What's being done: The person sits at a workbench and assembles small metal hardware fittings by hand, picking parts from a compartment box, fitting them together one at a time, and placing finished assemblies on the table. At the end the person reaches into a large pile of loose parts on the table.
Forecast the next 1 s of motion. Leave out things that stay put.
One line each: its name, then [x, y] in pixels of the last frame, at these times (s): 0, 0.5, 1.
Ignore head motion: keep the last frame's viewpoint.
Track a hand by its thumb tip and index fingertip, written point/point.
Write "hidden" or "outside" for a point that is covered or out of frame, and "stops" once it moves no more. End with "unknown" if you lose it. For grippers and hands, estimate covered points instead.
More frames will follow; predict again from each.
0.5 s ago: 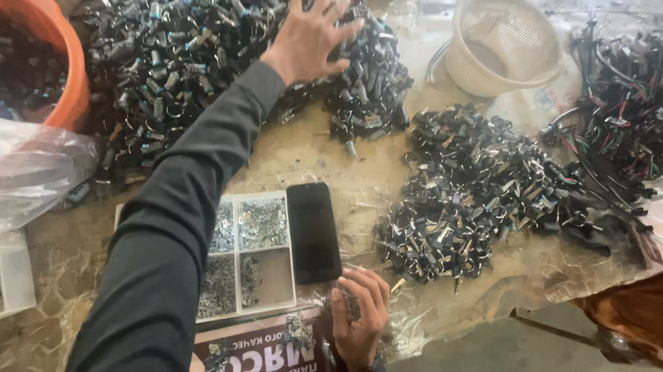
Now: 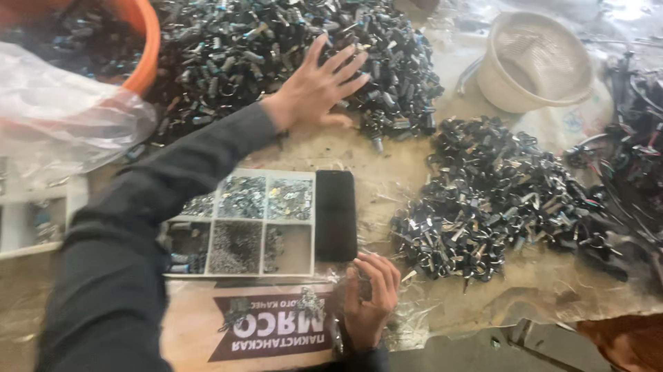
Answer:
large pile of small black and blue parts: [295, 62] [270, 53] [265, 48]
left hand: [356, 126]/[375, 67] [257, 132]/[277, 72] [241, 54]/outside
right hand: [352, 270]/[357, 262] [342, 265]/[345, 259] [336, 262]/[341, 256]

